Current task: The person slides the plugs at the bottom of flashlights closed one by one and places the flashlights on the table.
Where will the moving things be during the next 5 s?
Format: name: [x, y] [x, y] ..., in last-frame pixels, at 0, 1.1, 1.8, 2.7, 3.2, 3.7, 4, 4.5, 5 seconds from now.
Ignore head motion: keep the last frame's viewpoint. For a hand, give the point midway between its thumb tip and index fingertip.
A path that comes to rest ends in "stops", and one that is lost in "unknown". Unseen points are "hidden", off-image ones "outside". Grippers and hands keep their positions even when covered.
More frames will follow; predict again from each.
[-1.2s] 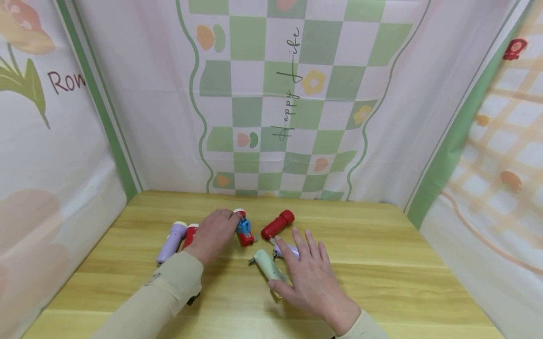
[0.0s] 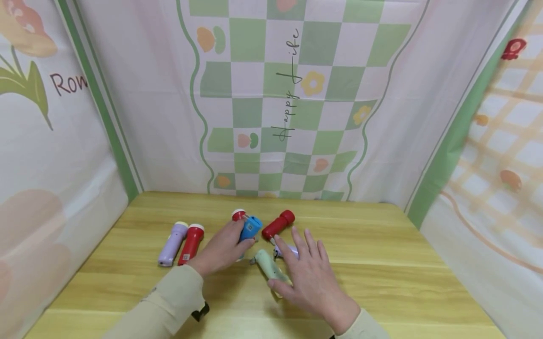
blue flashlight: [245, 238] [243, 242] [246, 245] [248, 248] [247, 249] [248, 250] [247, 251] stops
left hand: [264, 233] [263, 233] [270, 236] [271, 241] [272, 242] [272, 247] [272, 244] [270, 240] [273, 243]

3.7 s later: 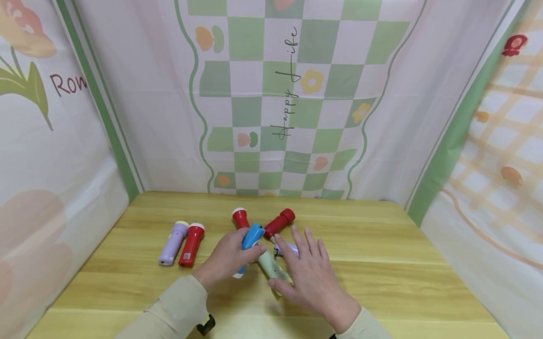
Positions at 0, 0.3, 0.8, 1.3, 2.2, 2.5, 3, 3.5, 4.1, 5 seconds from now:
blue flashlight: [248, 249] [248, 250] [247, 251] [250, 252] [253, 255] [255, 257] [258, 261] [261, 265] stops
left hand: [272, 245] [272, 243] [270, 238] [273, 242] [274, 245] [276, 247] [279, 255] [283, 258] stops

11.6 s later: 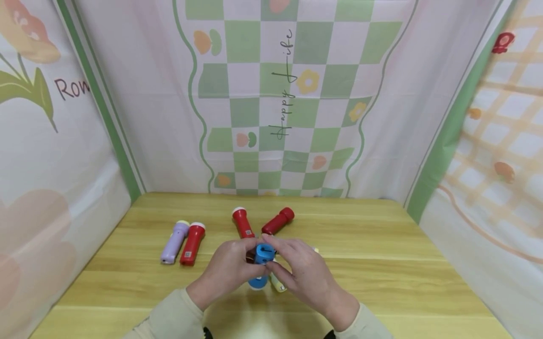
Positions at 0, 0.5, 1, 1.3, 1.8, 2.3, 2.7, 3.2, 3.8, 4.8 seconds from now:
blue flashlight: [260, 266] [259, 262] [258, 257] [259, 253] [257, 253] [252, 251] [251, 249] [254, 250] [252, 241] [232, 236]
left hand: [282, 259] [281, 255] [279, 253] [278, 253] [279, 255] [276, 252] [268, 252] [265, 249] [262, 240] [242, 233]

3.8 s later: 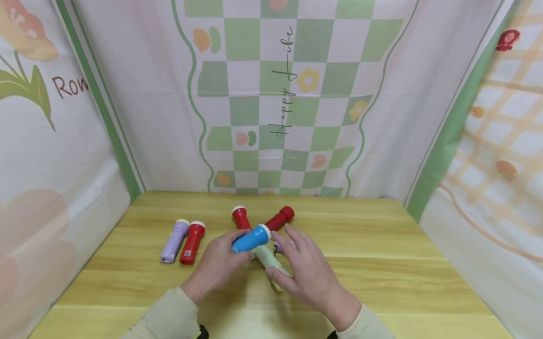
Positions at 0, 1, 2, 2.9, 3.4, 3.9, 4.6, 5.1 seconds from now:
blue flashlight: [251, 240] [231, 235] [226, 235] [220, 239] [216, 238] [211, 236] [210, 236] [207, 238]
left hand: [261, 240] [242, 232] [243, 235] [238, 246] [234, 247] [228, 246] [227, 247] [235, 239]

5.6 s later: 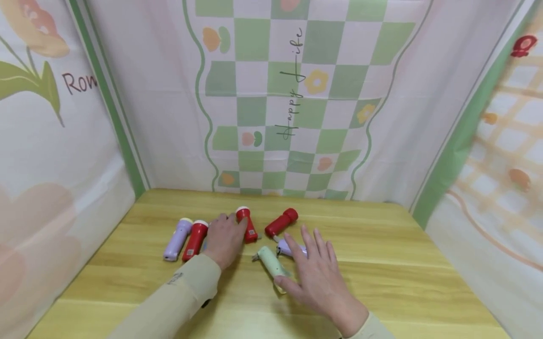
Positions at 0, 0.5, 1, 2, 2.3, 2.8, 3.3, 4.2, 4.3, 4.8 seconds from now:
red flashlight with white rim: [247, 224] [247, 224] [247, 225] [245, 229] [244, 228] [245, 227] [246, 224] [261, 231] [261, 232] [265, 241]
left hand: [254, 226] [261, 226] [262, 233] [260, 237] [262, 235] [261, 228] [263, 224] [278, 229] stops

